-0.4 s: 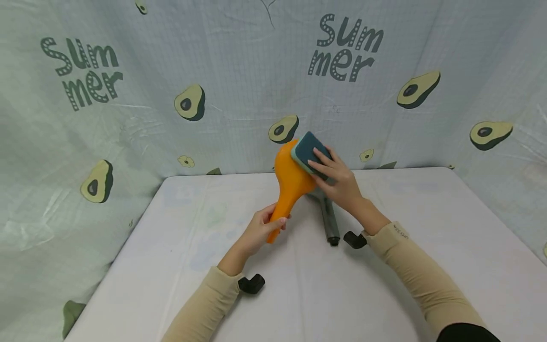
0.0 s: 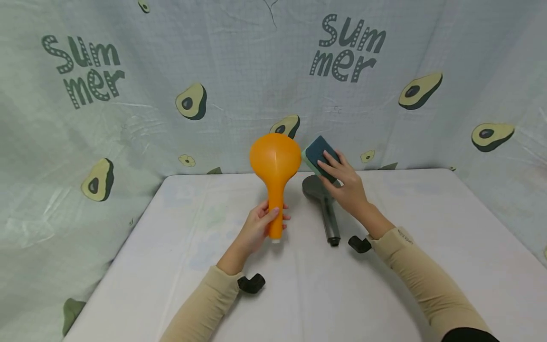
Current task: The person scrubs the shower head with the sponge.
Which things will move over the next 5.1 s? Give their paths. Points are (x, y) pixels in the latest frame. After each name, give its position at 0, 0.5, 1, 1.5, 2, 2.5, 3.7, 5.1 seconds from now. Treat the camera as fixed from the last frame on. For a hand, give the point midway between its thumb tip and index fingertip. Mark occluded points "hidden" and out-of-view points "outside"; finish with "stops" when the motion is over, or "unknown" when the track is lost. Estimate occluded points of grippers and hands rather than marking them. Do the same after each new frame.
orange shower head: (275, 178) (274, 181) (270, 181) (270, 186) (269, 187) (275, 190) (278, 190) (280, 197)
green and teal sponge: (322, 159) (321, 160) (320, 165) (318, 166) (304, 168) (298, 167) (306, 161) (284, 171)
left hand: (278, 205) (276, 204) (267, 201) (267, 201) (271, 202) (270, 203) (274, 204) (277, 206)
right hand: (317, 171) (316, 173) (315, 177) (313, 179) (300, 182) (294, 179) (298, 172) (275, 183)

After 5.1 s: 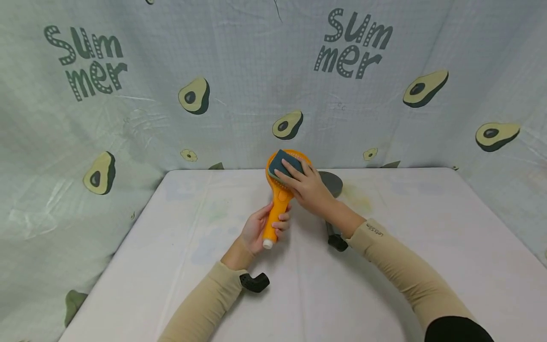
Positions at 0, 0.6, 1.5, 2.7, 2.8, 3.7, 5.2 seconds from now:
green and teal sponge: (286, 168) (296, 155) (290, 155) (305, 175) (309, 174) (320, 154) (291, 165)
right hand: (277, 180) (284, 165) (280, 167) (302, 191) (306, 189) (310, 164) (283, 174)

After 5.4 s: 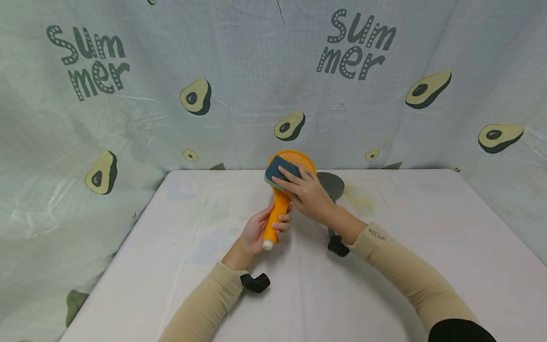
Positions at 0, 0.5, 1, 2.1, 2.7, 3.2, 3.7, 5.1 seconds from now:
green and teal sponge: (282, 175) (306, 154) (286, 171) (300, 162) (291, 172) (290, 172) (297, 165) (285, 166)
right hand: (275, 184) (294, 164) (278, 182) (291, 172) (282, 182) (282, 183) (288, 175) (276, 175)

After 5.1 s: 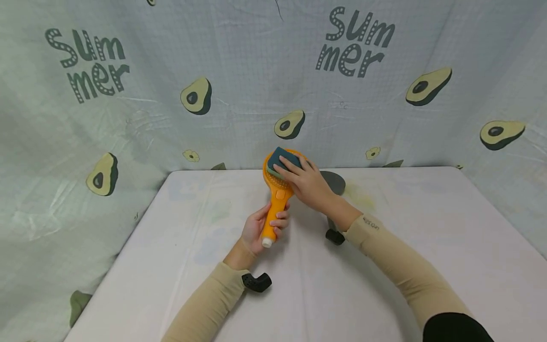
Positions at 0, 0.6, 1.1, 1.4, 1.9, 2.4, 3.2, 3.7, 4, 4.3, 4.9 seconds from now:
green and teal sponge: (285, 165) (289, 158) (281, 165) (302, 153) (274, 172) (299, 157) (293, 172) (293, 177) (304, 169) (300, 174) (310, 162)
right hand: (276, 175) (279, 167) (274, 175) (290, 160) (267, 182) (289, 166) (287, 182) (286, 186) (295, 180) (292, 186) (301, 172)

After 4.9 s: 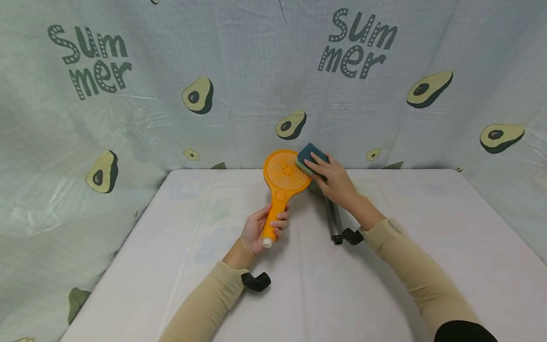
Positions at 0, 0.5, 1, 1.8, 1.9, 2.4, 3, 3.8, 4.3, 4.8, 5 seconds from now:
orange shower head: (281, 190) (280, 192) (286, 193) (286, 194) (286, 194) (284, 200) (286, 194) (277, 190) (273, 187) (271, 187) (267, 186)
green and teal sponge: (313, 161) (292, 178) (310, 158) (291, 158) (299, 153) (271, 173) (300, 154) (299, 168) (313, 166) (307, 170) (307, 171)
left hand: (277, 203) (277, 202) (281, 206) (281, 205) (281, 205) (281, 206) (281, 205) (272, 200) (269, 197) stops
right hand: (304, 171) (287, 188) (300, 166) (283, 167) (290, 162) (268, 184) (291, 163) (292, 179) (305, 173) (300, 180) (299, 180)

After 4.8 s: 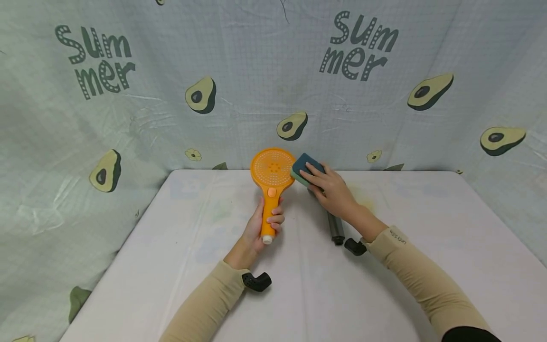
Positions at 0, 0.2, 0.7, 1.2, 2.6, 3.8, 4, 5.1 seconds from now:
orange shower head: (272, 187) (268, 187) (267, 183) (264, 184) (258, 189) stops
green and teal sponge: (308, 171) (307, 171) (304, 174) (300, 176) (288, 195) (290, 205) (285, 202) (287, 200)
left hand: (268, 195) (267, 195) (271, 194) (267, 191) (259, 192) (253, 193) (256, 194) (260, 195)
right hand: (301, 180) (300, 180) (298, 185) (294, 187) (283, 208) (286, 219) (281, 216) (283, 215)

